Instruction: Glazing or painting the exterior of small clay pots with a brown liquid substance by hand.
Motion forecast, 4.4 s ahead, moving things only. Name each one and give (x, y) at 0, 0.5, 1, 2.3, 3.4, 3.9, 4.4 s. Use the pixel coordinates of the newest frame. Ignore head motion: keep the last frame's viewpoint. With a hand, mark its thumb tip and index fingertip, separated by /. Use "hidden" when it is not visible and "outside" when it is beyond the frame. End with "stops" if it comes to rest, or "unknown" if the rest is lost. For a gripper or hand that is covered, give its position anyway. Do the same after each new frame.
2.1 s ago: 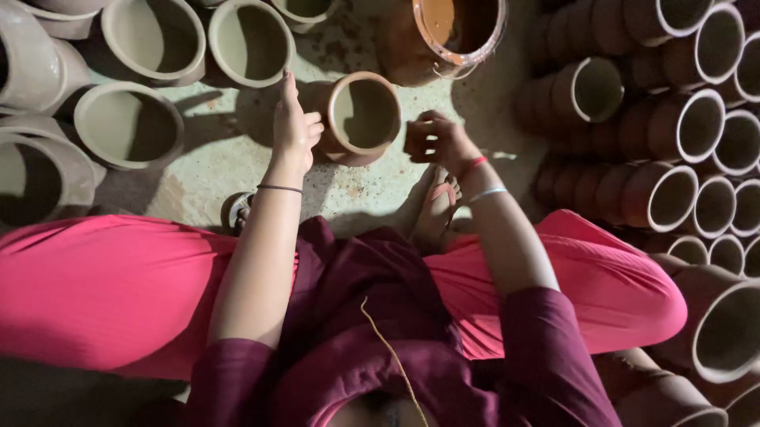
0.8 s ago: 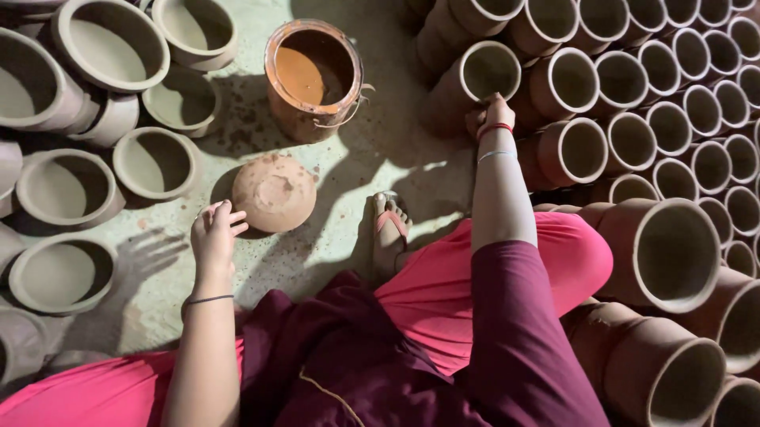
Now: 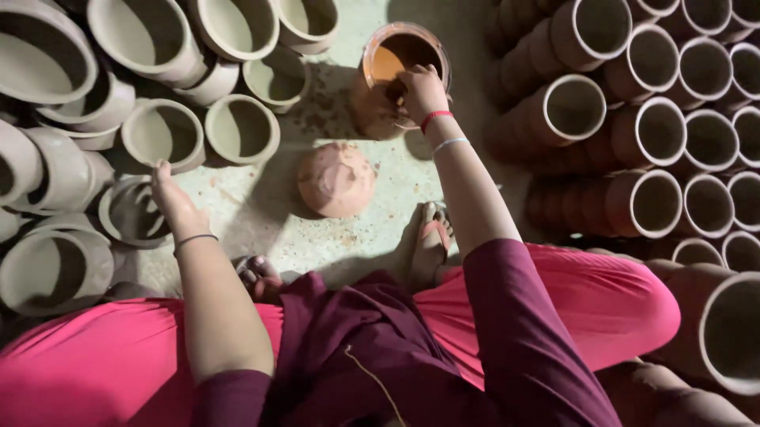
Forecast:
small clay pot: (139, 211) (135, 216) (150, 209) (301, 191) (322, 196) (309, 204) (302, 209)
small brown-stained sponge: (398, 90) (411, 81) (403, 87) (309, 195) (361, 178) (345, 185) (337, 189)
left hand: (165, 165)/(157, 161) (183, 173)/(148, 172) (185, 206)/(177, 210) (228, 195)/(275, 164) (282, 179)/(313, 174) (257, 180)/(293, 178) (267, 174)/(296, 184)
right hand: (407, 90)/(397, 81) (410, 61)/(405, 57) (400, 75)/(406, 75) (321, 201)/(295, 188) (369, 187)/(349, 161) (346, 199)/(333, 167) (351, 207)/(329, 178)

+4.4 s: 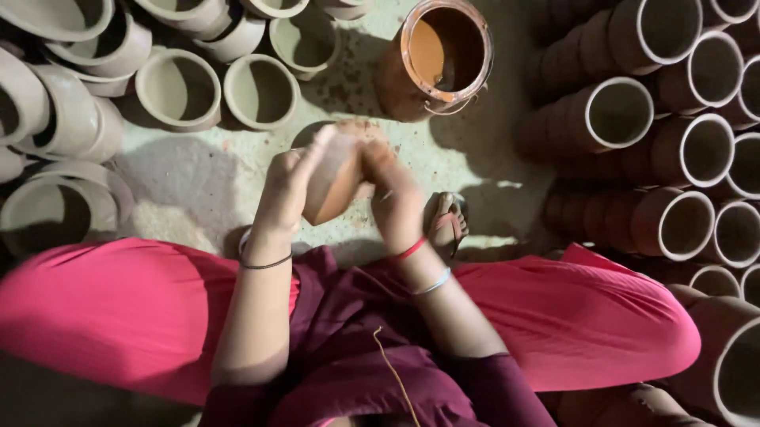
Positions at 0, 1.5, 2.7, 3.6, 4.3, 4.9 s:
small clay pot: (331, 176) (337, 160) (342, 140) (345, 158) (345, 149) (342, 144)
small brown-stained sponge: (370, 160) (339, 202) hidden (410, 187) (390, 153) (386, 137)
left hand: (304, 132)/(330, 148) (277, 135)/(352, 143) (387, 205)/(378, 143) (315, 157)/(363, 130) (368, 196)/(362, 141) (350, 179)/(366, 133)
right hand: (381, 182)/(364, 148) (364, 218)/(336, 195) (366, 130)/(355, 110) (403, 192)/(408, 172) (396, 158)/(389, 143) (376, 154)/(368, 135)

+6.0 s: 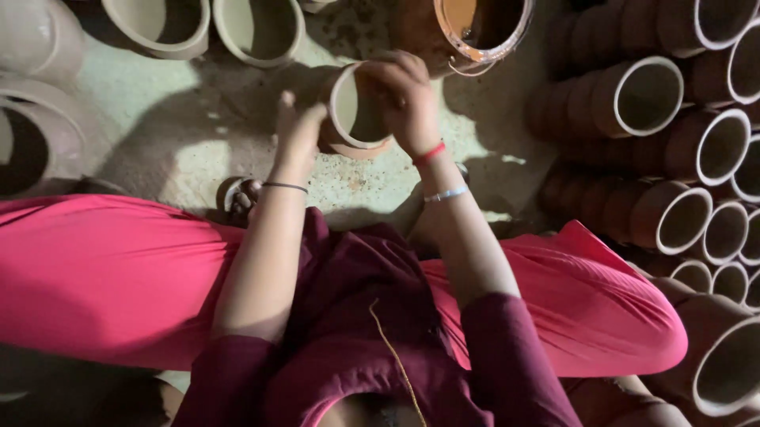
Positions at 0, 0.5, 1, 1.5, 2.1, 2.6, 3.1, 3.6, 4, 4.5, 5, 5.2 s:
small clay pot: (360, 107) (360, 102) (364, 107) (368, 104) (579, 110) (670, 109) (668, 107) (723, 112) stops
small clay pot: (258, 26) (258, 26) (258, 26) (258, 26) (258, 26) (258, 26) (258, 26) (258, 26) (258, 26) (258, 29) (304, 54) (318, 103)
small brown-stained sponge: hidden (399, 117) (415, 128) (429, 138) hidden hidden hidden (614, 58) (470, 43) (496, 24) (492, 3) (415, 71)
left hand: (319, 95)/(296, 78) (338, 115)/(320, 98) (304, 81)/(334, 92) (306, 82)/(322, 94) (374, 121)/(383, 133) (360, 118)/(367, 127) (361, 118)/(369, 124) (308, 83)/(306, 90) (292, 90)/(258, 58) (267, 71)/(270, 61) (234, 51)/(259, 28) (257, 83)/(286, 63)
right hand: (381, 96)/(367, 70) (409, 128)/(389, 123) (350, 98)/(343, 77) (425, 117)/(424, 120) (583, 122)/(578, 137) (647, 136)/(639, 143) (661, 124)/(661, 145) (603, 71)/(627, 44) (476, 42)/(475, 21) (499, 11)/outside (483, 10)/outside (421, 86)/(423, 63)

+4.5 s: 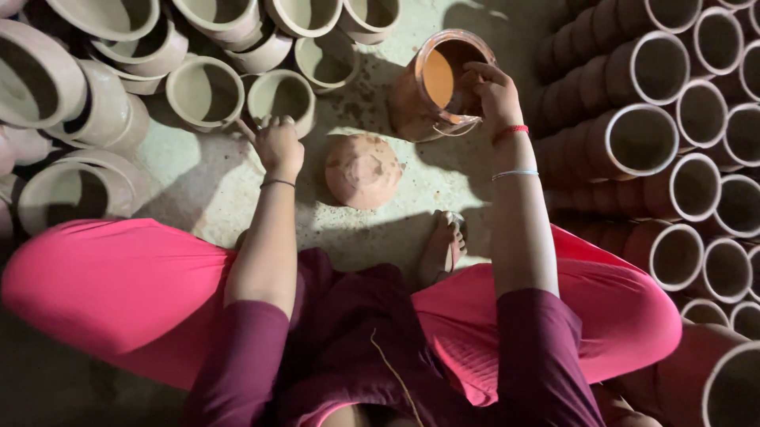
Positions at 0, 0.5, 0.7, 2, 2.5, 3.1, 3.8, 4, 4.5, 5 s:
small clay pot: (280, 102) (314, 114) (327, 153) (364, 171) (375, 174) (357, 172) (342, 168) (361, 167) (368, 178) (370, 155)
small brown-stained sponge: (471, 83) (464, 67) (402, 120) (415, 167) (419, 183) (410, 167) (410, 164) (410, 163) (404, 152) (396, 160)
left hand: (286, 132)/(289, 124) (261, 112)/(279, 95) (277, 137)/(301, 122) (302, 152)/(353, 143) (337, 162)/(338, 181) (329, 149)/(340, 160) (327, 129)/(351, 145) (323, 136)/(347, 152) (332, 143)/(364, 173) (327, 144)/(383, 144)
right hand: (472, 73)/(469, 60) (458, 73)/(462, 59) (409, 131)/(408, 113) (419, 170)/(414, 147) (419, 176)/(418, 152) (406, 175)/(408, 149) (368, 202)/(350, 178) (406, 168)/(406, 145) (408, 157)/(402, 142) (403, 173)/(392, 151)

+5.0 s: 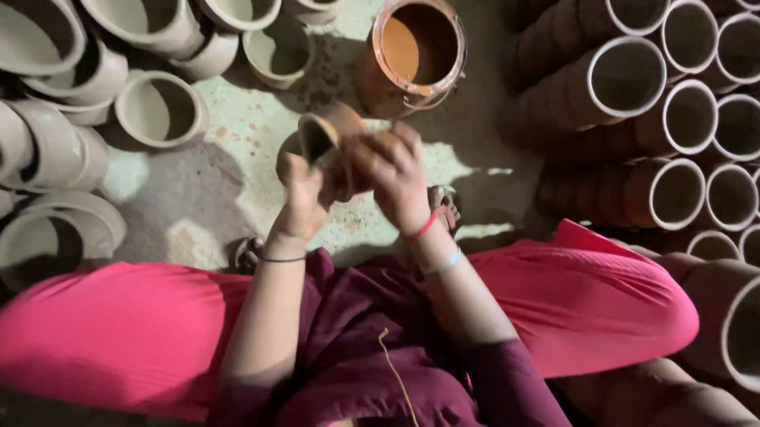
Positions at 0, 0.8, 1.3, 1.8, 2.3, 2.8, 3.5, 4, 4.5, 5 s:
small clay pot: (336, 148) (329, 150) (325, 147) (318, 143) (323, 152) (333, 148) (328, 144) (335, 137) (343, 140) (343, 140)
small brown-stained sponge: (360, 154) (363, 151) (360, 153) (356, 155) (369, 165) (371, 120) (376, 161) (381, 135) (386, 106) (397, 193)
left hand: (280, 152)/(346, 136) (309, 172)/(342, 140) (340, 170)/(336, 136) (296, 159)/(318, 118) (289, 118)/(320, 117) (360, 183)/(353, 171) (350, 181)/(351, 173) (256, 146)/(268, 149) (298, 150)/(283, 151) (291, 148)/(293, 147)
right hand: (371, 166)/(353, 146) (372, 164)/(357, 145) (354, 153)/(343, 129) (362, 162)/(352, 146) (364, 175)/(367, 155) (371, 133)/(366, 105) (385, 157)/(370, 152) (311, 151)/(297, 139) (396, 116)/(380, 100) (384, 178)/(383, 188)

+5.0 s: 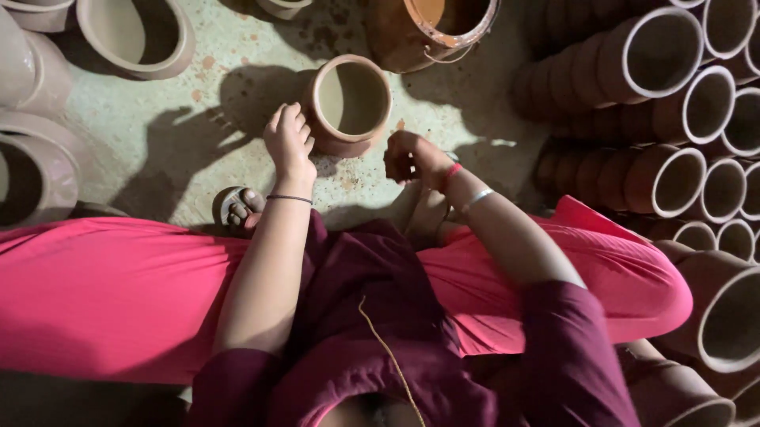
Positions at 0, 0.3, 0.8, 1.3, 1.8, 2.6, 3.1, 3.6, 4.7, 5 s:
small clay pot: (350, 101) (363, 109) (523, 156) (538, 145) (530, 157) stops
small clay pot: (134, 30) (134, 30) (134, 30) (134, 30) (143, 31) (219, 26) (285, 92) (334, 114) (334, 124) (336, 127)
small brown-stained sponge: (401, 166) (396, 149) (438, 122) (488, 90) (547, 52) (462, 8) outside (360, 139) (378, 119) (397, 120)
left hand: (293, 103)/(295, 102) (312, 113)/(311, 106) (336, 113)/(334, 110) (318, 100)/(314, 98) (228, 92)/(190, 53) (142, 39)/(171, 2) (211, 94)/(233, 65) (266, 100)/(301, 85) (291, 92)/(332, 91) (278, 101)/(330, 96)
right hand: (390, 149)/(387, 160) (393, 117)/(391, 132) (515, 155)/(502, 152) (541, 142)/(532, 141) (538, 60)/(564, 44) outside outside (384, 147)/(357, 130) (386, 138)/(373, 113) (397, 127)/(387, 102)

